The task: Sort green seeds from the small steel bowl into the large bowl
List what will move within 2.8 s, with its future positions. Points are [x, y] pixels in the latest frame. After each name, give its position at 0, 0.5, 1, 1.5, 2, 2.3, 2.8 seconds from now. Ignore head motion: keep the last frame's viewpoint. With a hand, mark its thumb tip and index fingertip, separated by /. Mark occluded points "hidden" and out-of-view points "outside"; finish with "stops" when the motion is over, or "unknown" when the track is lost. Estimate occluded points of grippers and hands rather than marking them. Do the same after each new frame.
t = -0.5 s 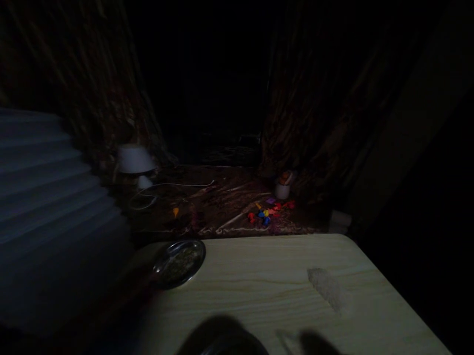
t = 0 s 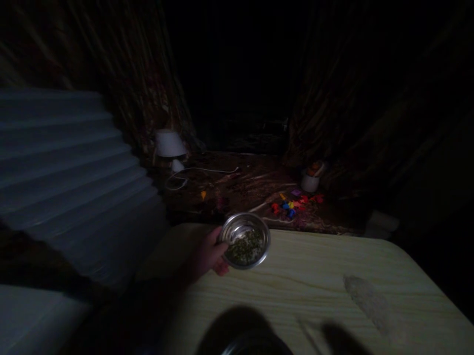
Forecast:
small steel bowl with seeds: [245, 241] [261, 244] [268, 247] [273, 248] stops
small clear plastic spoon: hidden [321, 280] [284, 246] [282, 256] [282, 256] [283, 258] [283, 261]
left hand: [226, 243]/[230, 234] [244, 246]/[249, 234] [251, 251]/[258, 239] [256, 250]/[262, 239] [259, 254]/[265, 240] [259, 251]/[265, 238] [259, 249]/[266, 238]

